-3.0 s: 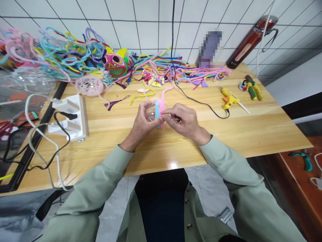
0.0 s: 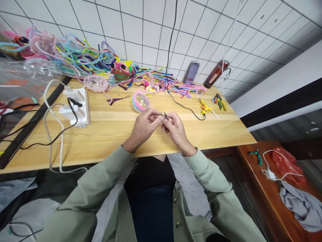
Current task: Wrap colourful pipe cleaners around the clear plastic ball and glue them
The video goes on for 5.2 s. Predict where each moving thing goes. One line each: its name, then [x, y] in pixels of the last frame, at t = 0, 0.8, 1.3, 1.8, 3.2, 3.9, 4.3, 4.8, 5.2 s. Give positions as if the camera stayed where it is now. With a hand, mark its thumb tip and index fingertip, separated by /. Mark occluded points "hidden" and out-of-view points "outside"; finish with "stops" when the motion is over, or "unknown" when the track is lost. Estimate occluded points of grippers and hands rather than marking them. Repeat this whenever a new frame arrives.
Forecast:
right hand: [161, 117]/[164, 119] [166, 120]/[165, 124] [165, 123]/[165, 122] [168, 122]/[164, 118] [160, 115]/[160, 116] stops

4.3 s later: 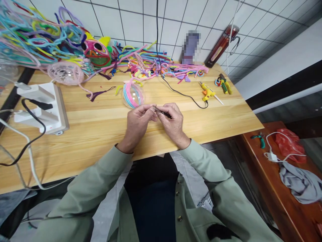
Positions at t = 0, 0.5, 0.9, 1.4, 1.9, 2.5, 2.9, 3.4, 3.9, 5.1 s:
small black thread snips: [163, 112] [160, 111] [159, 111] [161, 108] [168, 105] [165, 106] [165, 106] [165, 108] [175, 107] [170, 112]
left hand: [157, 108]/[156, 108] [158, 107]/[156, 109] [156, 107]/[154, 110] [155, 107]/[154, 110] [165, 104]/[161, 105] [161, 102]/[157, 106] [164, 106]/[158, 107] [161, 109]/[155, 109] [165, 111]/[162, 111] [162, 109]/[163, 111]
right hand: [158, 111]/[155, 110] [155, 110]/[155, 110] [155, 111]/[155, 111] [157, 109]/[157, 109] [164, 106]/[166, 108] [164, 105]/[164, 106] [161, 107]/[164, 103] [161, 109]/[161, 109] [170, 108]/[170, 106] [166, 112]/[163, 110]

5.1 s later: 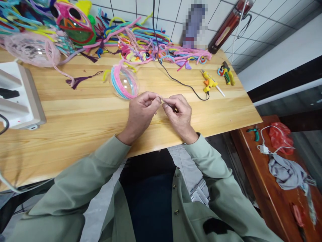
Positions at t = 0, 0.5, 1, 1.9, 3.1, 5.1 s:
small black thread snips: [168, 104] [168, 100] [167, 102] [166, 107] [169, 101] [163, 88]
left hand: [159, 100]/[160, 102] [158, 100]/[158, 102] [160, 93]/[155, 104] [163, 99]/[160, 103] [161, 107]/[159, 111] unknown
right hand: [164, 103]/[161, 102] [164, 99]/[164, 103] [158, 104]/[159, 102] [166, 99]/[157, 105] [162, 101]/[158, 96] [157, 91]/[162, 97]

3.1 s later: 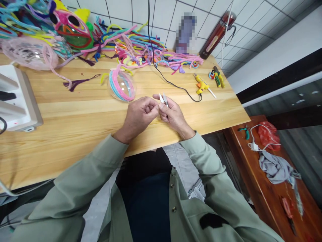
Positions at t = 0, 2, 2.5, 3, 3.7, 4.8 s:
clear plastic ball wrapped with pink and blue pipe cleaners: [121, 85] [121, 85] [121, 85] [121, 85] [122, 85] [128, 77]
small black thread snips: [165, 102] [159, 91] [157, 95] [157, 89] [154, 91] [161, 93]
right hand: [158, 102]/[154, 97] [153, 93]/[157, 99] [151, 94]/[154, 99] [152, 90]/[155, 94] [153, 95]/[150, 84] [153, 122]/[151, 113]

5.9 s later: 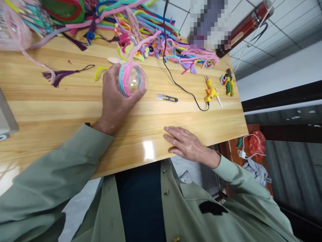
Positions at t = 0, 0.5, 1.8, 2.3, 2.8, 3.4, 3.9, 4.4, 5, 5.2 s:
clear plastic ball wrapped with pink and blue pipe cleaners: [132, 80] [133, 82] [136, 86] [137, 86] [134, 85] [134, 84] [135, 86] [136, 85] [136, 87] [136, 88]
left hand: [145, 95]/[122, 66] [146, 92]/[125, 68] [149, 97]/[127, 69] [137, 90]/[132, 71] unknown
right hand: [171, 150]/[164, 135] [180, 138]/[181, 140] [140, 79]/[139, 73] [139, 77]/[136, 68] [141, 78]/[139, 67] [141, 77]/[129, 60] [141, 81]/[131, 67] [140, 83]/[133, 67] [139, 88]/[129, 66] [139, 92]/[127, 68]

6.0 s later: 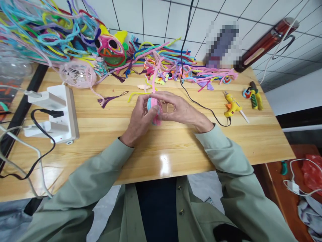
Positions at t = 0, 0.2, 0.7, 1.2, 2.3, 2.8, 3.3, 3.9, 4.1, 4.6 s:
left hand: [159, 106]/[155, 98] [158, 107]/[152, 97] [160, 108]/[153, 97] [157, 107]/[151, 97] [155, 103]/[149, 97] [162, 110]/[154, 94] [166, 115]/[156, 94] [167, 117]/[157, 96] [165, 116]/[156, 96] [163, 114]/[153, 94]
right hand: [155, 119]/[146, 98] [154, 120]/[147, 96] [155, 119]/[147, 94] [155, 120]/[147, 92] [154, 121]/[144, 95] [157, 121]/[148, 93] [157, 105]/[156, 98] [155, 107]/[155, 99] [160, 101]/[159, 92] [230, 103]/[230, 110]

